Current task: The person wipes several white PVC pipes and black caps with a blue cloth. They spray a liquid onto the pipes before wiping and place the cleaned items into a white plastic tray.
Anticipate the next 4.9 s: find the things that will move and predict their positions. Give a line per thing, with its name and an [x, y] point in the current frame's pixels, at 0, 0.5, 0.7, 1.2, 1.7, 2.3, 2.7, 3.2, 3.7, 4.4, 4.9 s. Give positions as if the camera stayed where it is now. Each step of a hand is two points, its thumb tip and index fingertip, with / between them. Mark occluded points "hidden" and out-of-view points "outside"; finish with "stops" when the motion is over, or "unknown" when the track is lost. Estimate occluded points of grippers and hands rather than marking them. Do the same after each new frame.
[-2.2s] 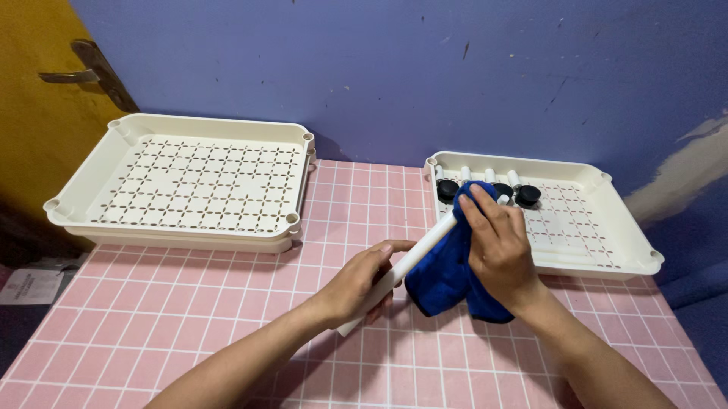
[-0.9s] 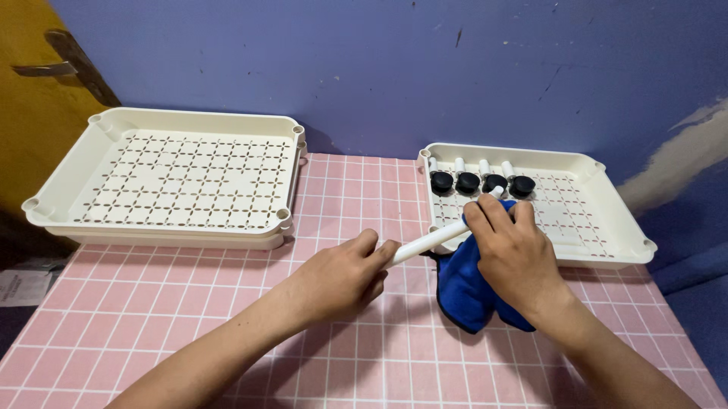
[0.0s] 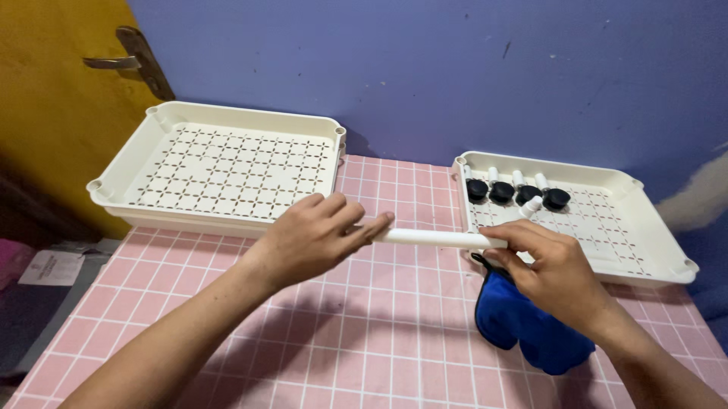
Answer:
white PVC pipe: [419, 237] [271, 175] [227, 186] [222, 217] hidden hidden hidden hidden hidden hidden hidden
white PVC pipe: hidden hidden hidden hidden hidden hidden [526, 248] [553, 221] [484, 171] [462, 194] [496, 231]
small white spray bottle: [527, 211] [527, 211] [527, 211] [527, 211] [527, 211] [527, 211] [527, 211] [527, 211] [527, 211] [537, 193] [561, 214]
left hand: [366, 239]/[391, 215] [204, 180]/[209, 155] [153, 189]/[161, 171] [162, 191]/[161, 196] [210, 175]/[203, 168] [426, 210]/[415, 200] [489, 234]/[490, 221] [519, 202]/[506, 158] [491, 173]/[493, 176] [463, 181]/[468, 169] [496, 227]/[506, 215]
right hand: [487, 252]/[479, 232] [352, 193]/[351, 179] [301, 194]/[297, 183] [295, 220]/[297, 217] [330, 183]/[327, 185] [507, 218]/[500, 215] [567, 249]/[549, 241] [575, 234]/[570, 227] [524, 196]/[516, 183] [542, 189]/[528, 174] [595, 180]/[548, 215]

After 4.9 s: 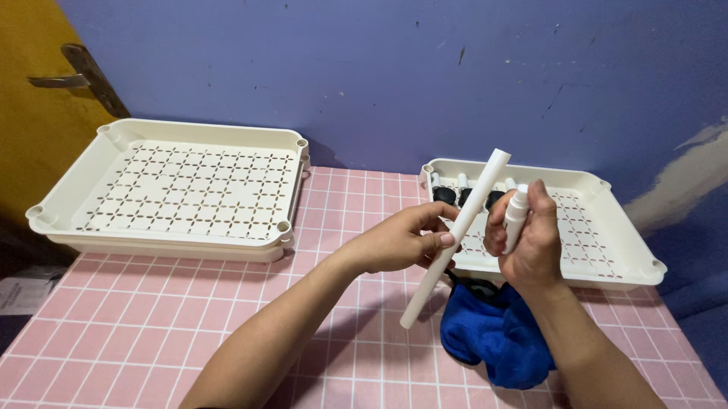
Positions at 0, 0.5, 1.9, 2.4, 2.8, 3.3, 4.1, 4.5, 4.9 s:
white PVC pipe: [454, 239] [452, 240] [413, 190] [426, 199] [433, 207] [425, 202] [404, 189] [421, 209] [427, 219]
small white spray bottle: [514, 219] [543, 214] [450, 268] [488, 222] [554, 204] [531, 212] [476, 258] [500, 213] [549, 188]
left hand: [452, 235]/[464, 222] [450, 236]/[463, 226] [405, 176]/[419, 168] [418, 183]/[435, 175] [437, 196]/[446, 189] [417, 182]/[436, 179] [396, 168]/[414, 160] [416, 186]/[434, 182] [431, 198]/[444, 194]
right hand: [545, 184]/[503, 220] [574, 187]/[530, 208] [427, 270]/[453, 284] [486, 216]/[485, 236] [562, 193]/[532, 215] [539, 196]/[514, 225] [454, 259]/[477, 277] [504, 211]/[490, 234] [546, 182]/[541, 176]

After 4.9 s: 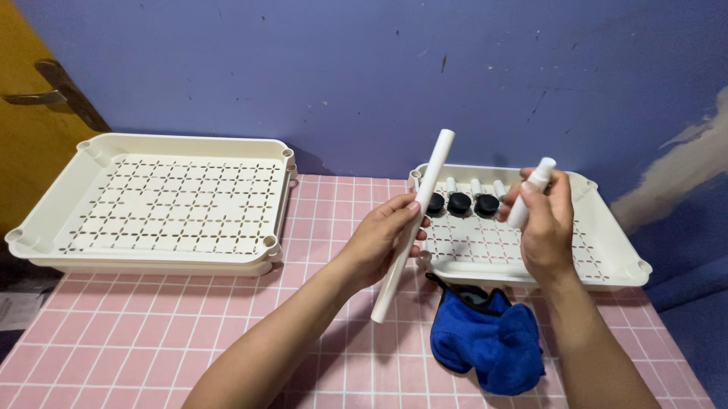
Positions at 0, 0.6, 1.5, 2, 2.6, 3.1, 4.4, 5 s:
white PVC pipe: [413, 226] [380, 188] [403, 242] [425, 252] [475, 251] [431, 238] [431, 279] [430, 259]
blue cloth with black trim: [486, 339] [486, 339] [485, 336] [457, 324] [506, 339] [519, 314] [484, 295] [476, 286]
small white spray bottle: [530, 193] [481, 224] [486, 237] stops
left hand: [415, 205]/[428, 200] [373, 171]/[390, 163] [429, 259]/[420, 248] [428, 284]/[432, 277] [500, 310]/[487, 263] [428, 242]/[437, 237] [416, 309]/[423, 282] [396, 280]/[391, 256]
right hand: [528, 185]/[523, 178] [473, 230]/[488, 208] [508, 333]/[505, 314] [497, 334]/[498, 295] [504, 286]/[497, 264] [579, 265]/[563, 240] [479, 256]/[479, 228] [469, 254]/[464, 222]

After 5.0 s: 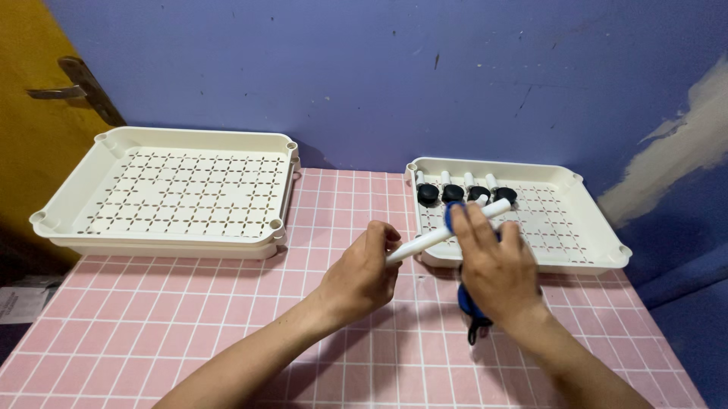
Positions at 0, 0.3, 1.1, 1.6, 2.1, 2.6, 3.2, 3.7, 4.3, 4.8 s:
white PVC pipe: [427, 241] [437, 235] [479, 223] [439, 213] [425, 203] [382, 199] [413, 228] [410, 229] [403, 225] [382, 189]
blue cloth with black trim: [470, 267] [499, 265] [419, 260] [491, 267] [491, 303] [451, 310] [464, 211] [469, 201] [460, 198] [385, 285]
left hand: [395, 261]/[390, 238] [395, 257]/[391, 227] [399, 228]/[405, 224] [364, 213]/[382, 195] [356, 176]/[325, 143] [385, 202]/[396, 191] [408, 230]/[424, 212] [415, 242]/[421, 207] [391, 224]/[414, 214] [364, 194]/[385, 178]
right hand: [463, 238]/[459, 208] [501, 224]/[493, 206] [411, 237]/[412, 201] [479, 232]/[494, 210] [466, 260]/[477, 246] [429, 279]/[431, 255] [481, 178]/[471, 153] [483, 181]/[473, 150] [473, 174]/[462, 145] [360, 308]/[339, 297]

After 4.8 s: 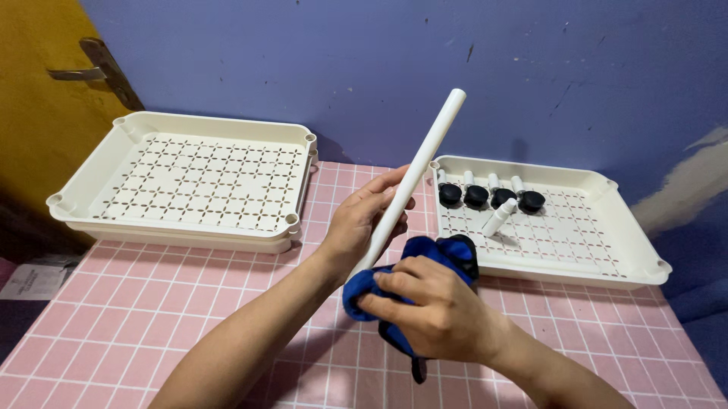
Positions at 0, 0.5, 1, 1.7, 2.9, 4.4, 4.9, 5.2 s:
white PVC pipe: [409, 184] [437, 219] [418, 200] [428, 216] [409, 186] [421, 204] [422, 204] [431, 218]
blue cloth with black trim: [412, 286] [475, 224] [411, 301] [451, 238] [401, 298] [426, 264] [421, 284] [453, 240]
left hand: [390, 189]/[412, 172] [430, 219]/[446, 204] [406, 197]/[428, 185] [423, 212]/[442, 205] [393, 188]/[411, 171] [407, 198]/[430, 196] [405, 188]/[432, 181] [430, 228]/[444, 198]
right hand: [384, 308]/[364, 296] [500, 193]/[497, 165] [402, 279]/[386, 268] [474, 208]/[466, 188] [392, 299]/[379, 289] [424, 247]/[412, 236] [418, 263]/[402, 256] [463, 217]/[459, 196]

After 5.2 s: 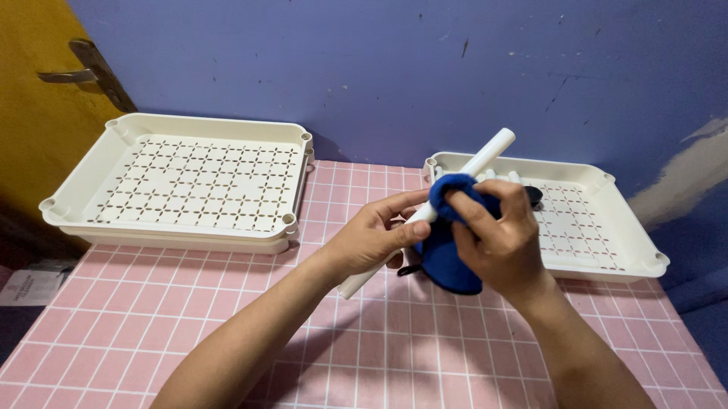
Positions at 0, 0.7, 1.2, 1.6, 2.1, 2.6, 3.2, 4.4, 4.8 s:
white PVC pipe: [425, 215] [448, 220] [446, 216] [453, 198] [439, 199] [434, 194] [504, 197] [393, 195] [354, 183]
blue cloth with black trim: [448, 236] [437, 259] [477, 233] [491, 227] [508, 235] [509, 238] [441, 236] [496, 250] [502, 315]
left hand: [425, 226]/[439, 195] [407, 241]/[408, 237] [406, 244]/[396, 222] [386, 221]/[378, 211] [365, 206]/[370, 194] [352, 197]/[365, 187] [397, 228]/[398, 220] [303, 181]/[307, 185] [259, 170]/[271, 169]
right hand: [458, 213]/[453, 193] [432, 218]/[440, 213] [484, 199]/[498, 186] [513, 188]/[530, 176] [503, 198]/[521, 184] [518, 203]/[541, 181] [398, 241]/[411, 209] [499, 233]/[510, 214] [481, 300]/[493, 273]

